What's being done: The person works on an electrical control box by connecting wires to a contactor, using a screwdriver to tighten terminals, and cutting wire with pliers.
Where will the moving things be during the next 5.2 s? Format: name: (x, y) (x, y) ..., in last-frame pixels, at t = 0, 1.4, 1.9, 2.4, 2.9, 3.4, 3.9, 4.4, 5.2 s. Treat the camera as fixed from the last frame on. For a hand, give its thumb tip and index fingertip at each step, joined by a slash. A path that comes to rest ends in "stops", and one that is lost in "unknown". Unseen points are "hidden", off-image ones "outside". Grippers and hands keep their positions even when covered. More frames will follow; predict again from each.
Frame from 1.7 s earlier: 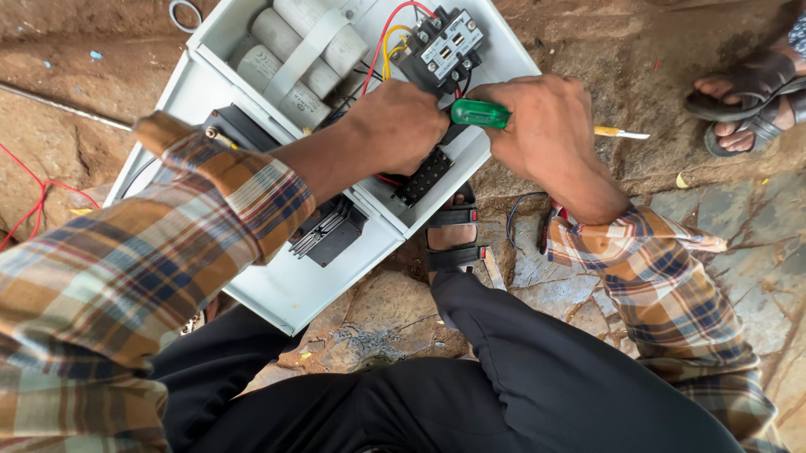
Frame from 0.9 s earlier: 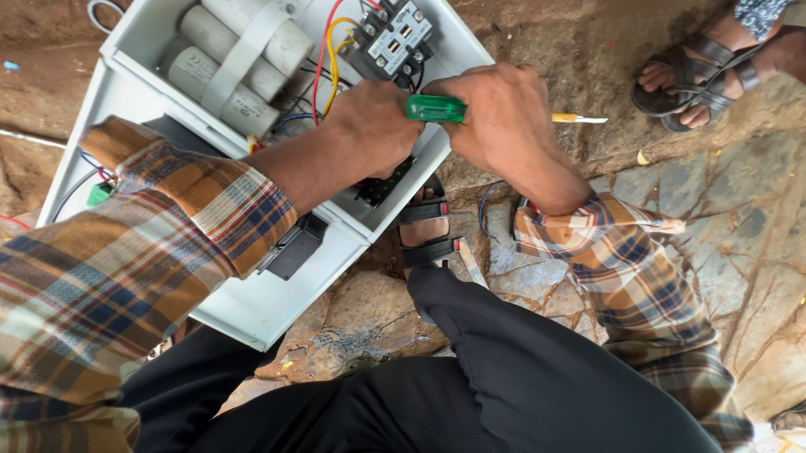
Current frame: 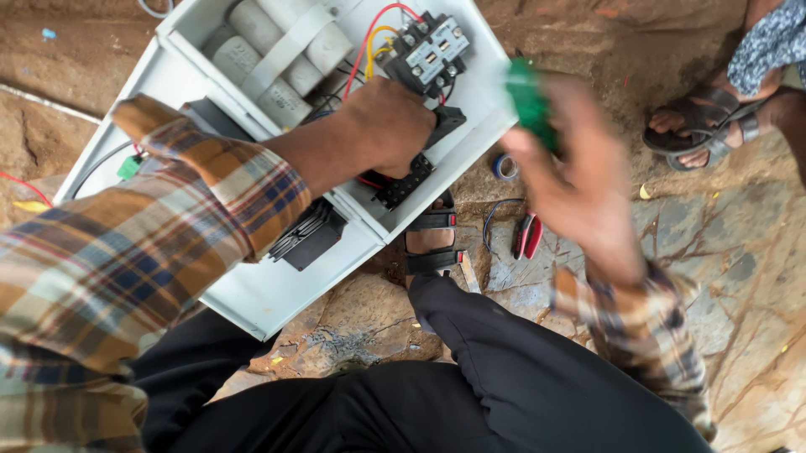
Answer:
green-handled screwdriver with yellow shaft: (531, 111) (486, 190) (483, 194) (471, 202) (471, 203) (445, 198) (443, 189) (449, 187) (451, 192)
left hand: (392, 164)/(401, 138) (373, 160)/(390, 140) (368, 158)/(400, 146) (373, 162)/(389, 155) (396, 140)/(400, 148) (411, 136)/(411, 141) (405, 136)/(411, 134) (409, 127)/(415, 126) (408, 127)/(414, 124)
right hand: (508, 135)/(529, 89) (491, 182)/(580, 185) (487, 186)/(566, 188) (468, 207)/(546, 202) (471, 205)/(549, 206) (455, 246)/(475, 213) (487, 241)/(493, 212) (489, 220)/(500, 196) (478, 213)/(496, 199)

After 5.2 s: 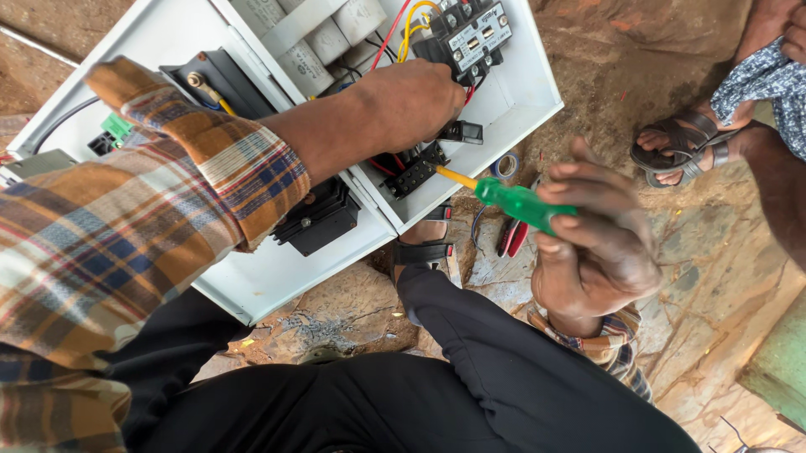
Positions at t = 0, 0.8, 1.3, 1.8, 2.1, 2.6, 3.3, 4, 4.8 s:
green-handled screwdriver with yellow shaft: (504, 196) (502, 203) (505, 201) (515, 194) (511, 203) (508, 208) (501, 205) (486, 206) (484, 189)
left hand: (434, 117)/(439, 115) (429, 125)/(435, 118) (434, 117)/(440, 113) (427, 124)/(441, 110) (425, 128)/(445, 110) (433, 131)/(442, 123) (428, 124)/(438, 116) (423, 134)/(442, 109) (420, 135)/(440, 109)
right hand: (530, 221)/(553, 210) (527, 252)/(553, 236) (526, 244)/(554, 233) (559, 228)/(563, 206) (535, 250)/(558, 226) (528, 232)/(545, 231) (517, 230)/(547, 199) (465, 233)/(527, 184) (514, 233)/(537, 206)

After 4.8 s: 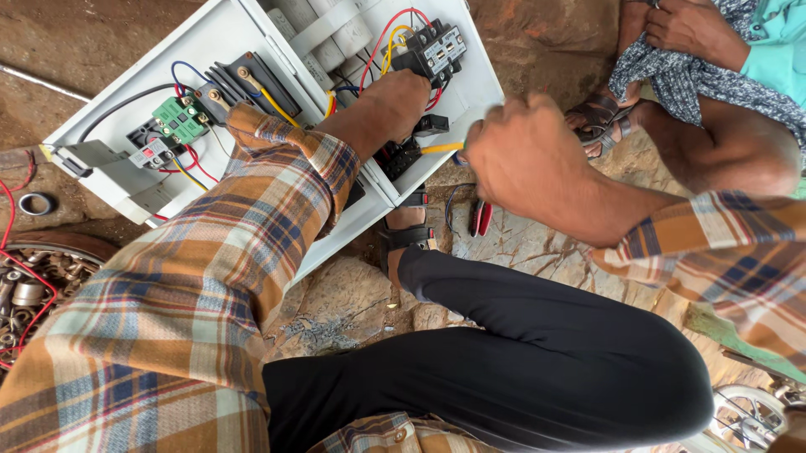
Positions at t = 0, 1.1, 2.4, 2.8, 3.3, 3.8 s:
green-handled screwdriver with yellow shaft: (466, 146) (478, 157) (471, 155) (473, 160) (472, 160) (468, 163)
right hand: (494, 175)/(507, 151) (476, 178)/(505, 124) (484, 186)/(509, 169) (500, 187)/(521, 165) (503, 195)/(520, 181) (496, 191)/(509, 184)

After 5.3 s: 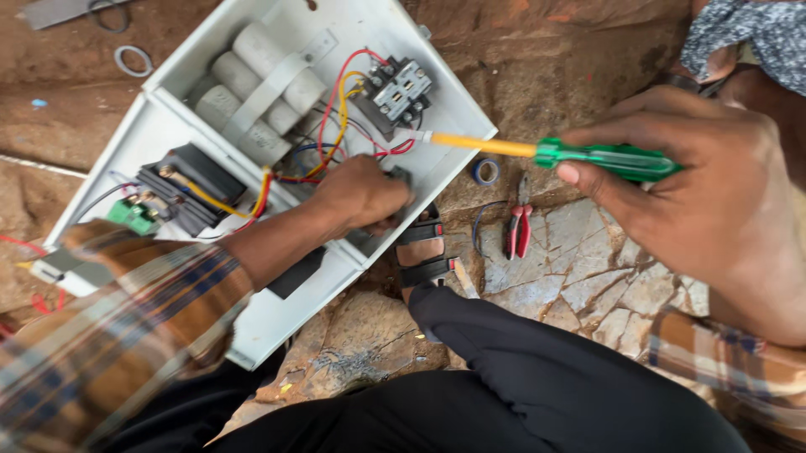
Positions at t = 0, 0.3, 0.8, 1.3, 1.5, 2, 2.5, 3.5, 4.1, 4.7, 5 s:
green-handled screwdriver with yellow shaft: (552, 152) (551, 139) (494, 160) (490, 158) (485, 159) (467, 168) (464, 191) (454, 168) (452, 177) (449, 172) (448, 163)
left hand: (402, 196)/(386, 213) (379, 210)/(361, 220) (359, 211)/(344, 188) (359, 213)/(346, 188) (357, 213)/(344, 190) (361, 211)/(343, 194) (360, 213)/(345, 199) stops
right hand: (573, 169)/(578, 136) (561, 143)/(635, 91) (497, 155)/(563, 122) (493, 153)/(552, 122) (483, 165)/(540, 129) (470, 191)/(518, 132) (496, 211)/(486, 188) (482, 178)/(494, 155) (473, 190)/(482, 176) (474, 185)/(480, 155) (470, 176)/(483, 152)

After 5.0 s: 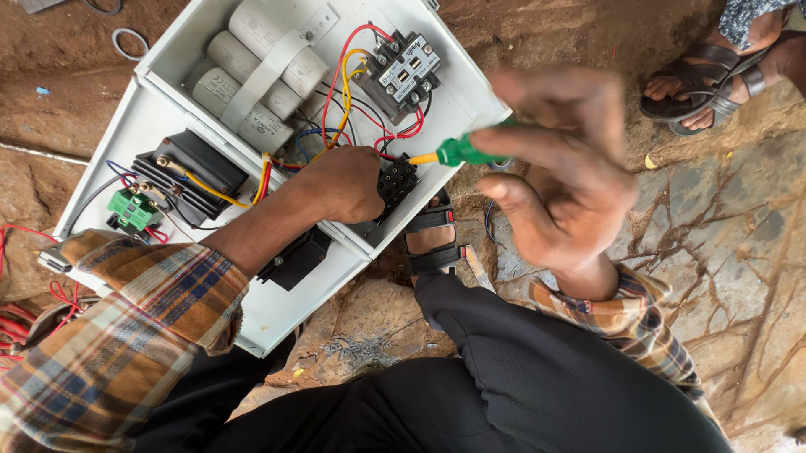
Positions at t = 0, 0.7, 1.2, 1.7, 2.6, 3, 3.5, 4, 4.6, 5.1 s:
green-handled screwdriver with yellow shaft: (458, 151) (492, 128) (520, 175) (572, 190) (635, 192) (506, 193) (463, 194) (458, 205) (448, 198) (436, 196)
small black terminal block cover: hidden hidden (415, 160) (526, 155) (469, 213) stops
left hand: (367, 203)/(358, 186) (401, 209)/(368, 179) (400, 192)/(375, 187) (380, 160)/(392, 147) (395, 150)/(395, 157) (390, 144)/(390, 154) (381, 155)/(388, 147) (377, 163)/(385, 153) (377, 159)/(386, 148) (391, 189)/(420, 167)
right hand: (483, 165)/(498, 138) (532, 133)/(553, 112) (477, 166)/(472, 146) (543, 158)/(560, 145) (640, 229)/(664, 188) (534, 186)/(584, 174) (473, 197)/(513, 183) (466, 218)/(492, 215) (493, 224)/(490, 218) (488, 216)/(480, 199)

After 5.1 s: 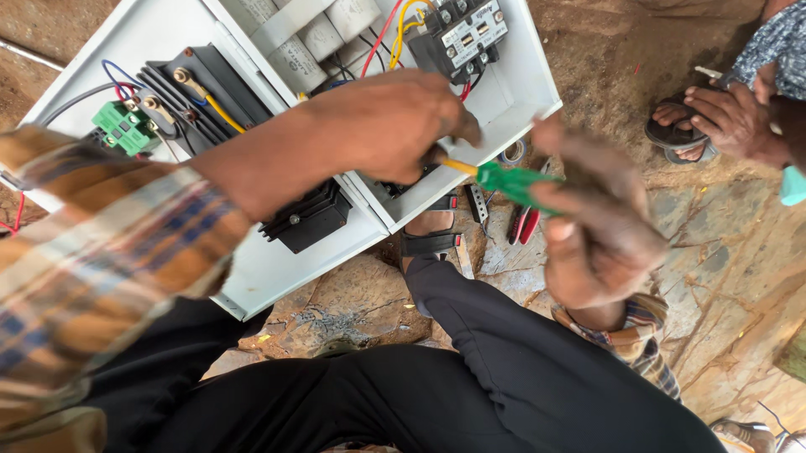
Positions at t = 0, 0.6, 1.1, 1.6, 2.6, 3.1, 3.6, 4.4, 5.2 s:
green-handled screwdriver with yellow shaft: (501, 179) (498, 187) (501, 185) (645, 212) (523, 159) (527, 160) stops
left hand: (428, 164)/(462, 145) (464, 192)/(485, 173) (455, 191)/(465, 161) (429, 124)/(428, 127) (418, 139)/(431, 132) (411, 142)/(425, 136) (423, 139)/(424, 138) (417, 139)/(412, 142) (413, 139)/(405, 139)
right hand: (555, 209)/(552, 190) (532, 203)/(543, 180) (512, 210)/(542, 186) (687, 213)/(687, 183) (512, 151)/(513, 128) (513, 148)/(513, 127) (514, 149)/(513, 130) stops

